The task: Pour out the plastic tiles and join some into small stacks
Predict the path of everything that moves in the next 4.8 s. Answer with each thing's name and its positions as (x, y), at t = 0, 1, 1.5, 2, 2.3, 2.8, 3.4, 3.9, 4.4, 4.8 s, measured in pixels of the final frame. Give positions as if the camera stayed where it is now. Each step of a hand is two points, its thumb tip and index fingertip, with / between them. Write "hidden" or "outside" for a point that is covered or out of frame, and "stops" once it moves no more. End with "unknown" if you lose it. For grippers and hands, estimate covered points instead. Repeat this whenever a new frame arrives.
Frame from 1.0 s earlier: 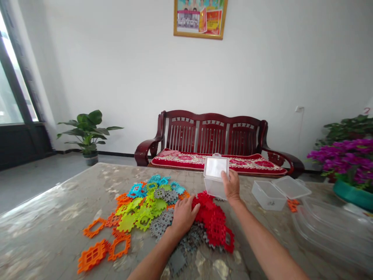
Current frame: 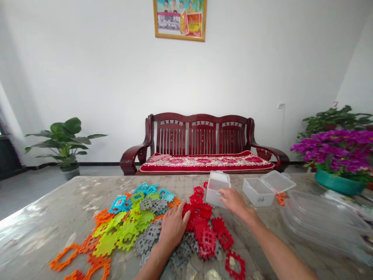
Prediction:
small clear plastic box with hinged lid: (218, 190) (240, 175) (246, 177) (250, 176) (249, 176) (256, 179) stops
left hand: (187, 212)/(185, 203) (186, 214)/(186, 203) (186, 214)/(187, 204) (186, 214)/(187, 204) (185, 216)/(188, 209) (185, 217)/(187, 208) (184, 216)/(186, 205) (186, 215)/(186, 203) (186, 206)/(187, 199) (171, 210)/(174, 202)
right hand: (221, 198)/(217, 192) (229, 175)/(230, 175) (236, 190)/(229, 185) (249, 194)/(241, 187) (249, 183)/(245, 174) (254, 181)/(251, 180) (253, 192)/(246, 184) (257, 199)/(250, 192) (220, 208)/(216, 203) (222, 209)/(218, 204)

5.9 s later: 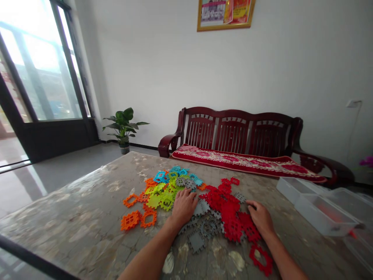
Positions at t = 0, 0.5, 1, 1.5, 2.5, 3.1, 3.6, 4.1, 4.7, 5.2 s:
pile of colourful plastic tiles: (189, 206) (189, 206) (189, 206) (188, 203) (187, 201) (192, 202) (191, 202) (196, 202) (193, 198) (192, 201)
left hand: (197, 198)/(197, 196) (197, 197)/(197, 195) (196, 198)/(197, 195) (218, 220)/(220, 200) (208, 197)/(212, 194) (186, 169)/(181, 165) (188, 176)/(185, 174) (196, 178)/(195, 178) (238, 188)/(236, 181) (231, 187)/(234, 189)
right hand: (250, 206)/(245, 202) (251, 207)/(245, 202) (252, 208)/(245, 203) (250, 204)/(245, 203) (248, 202)/(244, 202) (248, 201)/(244, 201) (247, 200)/(243, 200) (249, 199)/(244, 198) stops

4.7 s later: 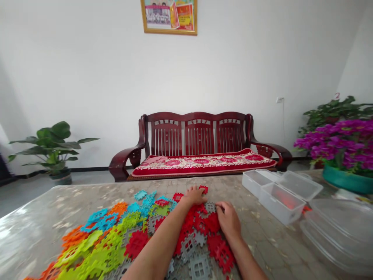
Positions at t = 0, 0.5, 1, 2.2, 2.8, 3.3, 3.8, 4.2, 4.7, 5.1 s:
pile of colourful plastic tiles: (152, 233) (148, 241) (142, 254) (144, 254) (150, 247) (148, 243) (147, 246) (147, 244) (149, 237) (147, 245)
left hand: (207, 198)/(205, 190) (199, 201)/(202, 201) (165, 249)/(172, 222) (168, 238)/(174, 232) (160, 230)/(164, 201) (168, 214)/(174, 203) (189, 233)/(189, 200) (189, 232)/(196, 224) (192, 232)/(191, 210) (209, 250)/(209, 233)
right hand: (220, 206)/(215, 206) (219, 207)/(214, 206) (209, 211)/(206, 209) (200, 226)/(197, 219) (212, 211)/(210, 205) (213, 212)/(209, 212) (226, 202)/(220, 200) (229, 205)/(224, 207) (223, 204)/(217, 204) (220, 201)/(214, 203)

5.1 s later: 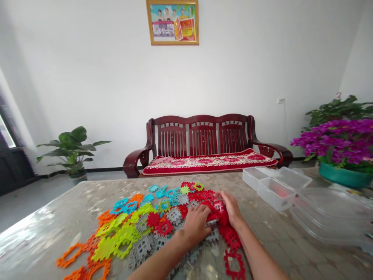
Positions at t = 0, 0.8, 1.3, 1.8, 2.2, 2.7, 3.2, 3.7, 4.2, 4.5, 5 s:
pile of colourful plastic tiles: (163, 223) (164, 227) (167, 222) (160, 223) (164, 220) (164, 224) (159, 225) (177, 225) stops
left hand: (212, 229)/(212, 217) outside/(195, 249) (182, 253)/(186, 223) (129, 269)/(132, 228) (137, 255)/(136, 223) (138, 232)/(140, 218) (167, 209)/(168, 198) (136, 220)/(130, 202) (135, 211)/(133, 211) (142, 205)/(141, 209) (151, 198)/(146, 191)
right hand: (221, 191)/(216, 193) (224, 195)/(219, 196) (222, 197)/(219, 197) (157, 219)/(157, 198) (137, 214)/(145, 202) (141, 208)/(144, 204) (177, 183)/(176, 183) (212, 189)/(211, 190) (221, 195)/(220, 195) stops

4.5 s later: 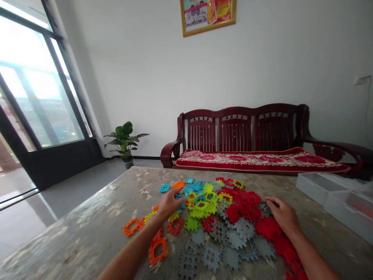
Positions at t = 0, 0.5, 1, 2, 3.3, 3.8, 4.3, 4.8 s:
left hand: (183, 196)/(181, 198) (189, 190)/(183, 182) (188, 190)/(184, 189) unknown

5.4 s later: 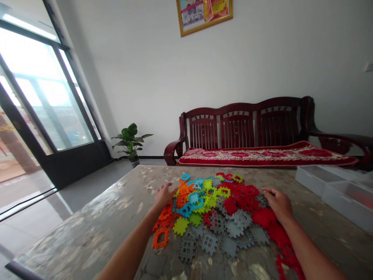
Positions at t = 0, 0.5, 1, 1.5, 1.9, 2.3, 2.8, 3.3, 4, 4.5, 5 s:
pile of colourful plastic tiles: (217, 213) (216, 213) (215, 213) (215, 213) (214, 211) (213, 212) (211, 208) (213, 203) (217, 207) (213, 203) (205, 205)
left hand: (176, 189)/(172, 185) (185, 193)/(182, 191) (190, 174)/(190, 178) (188, 183)/(188, 176) (185, 186)/(184, 183) (183, 185)/(184, 182) (196, 182)/(196, 176) (218, 191)/(219, 177) (223, 186)/(226, 178) (232, 220)/(237, 205) (218, 204)/(219, 194)
right hand: (265, 192)/(262, 191) (265, 192)/(262, 191) (265, 192)/(262, 192) (265, 192)/(262, 191) (262, 195)/(257, 195) (259, 193)/(258, 200) (255, 186)/(253, 181) (229, 187)/(227, 174) (237, 186)/(231, 183) (241, 181)/(236, 178) unknown

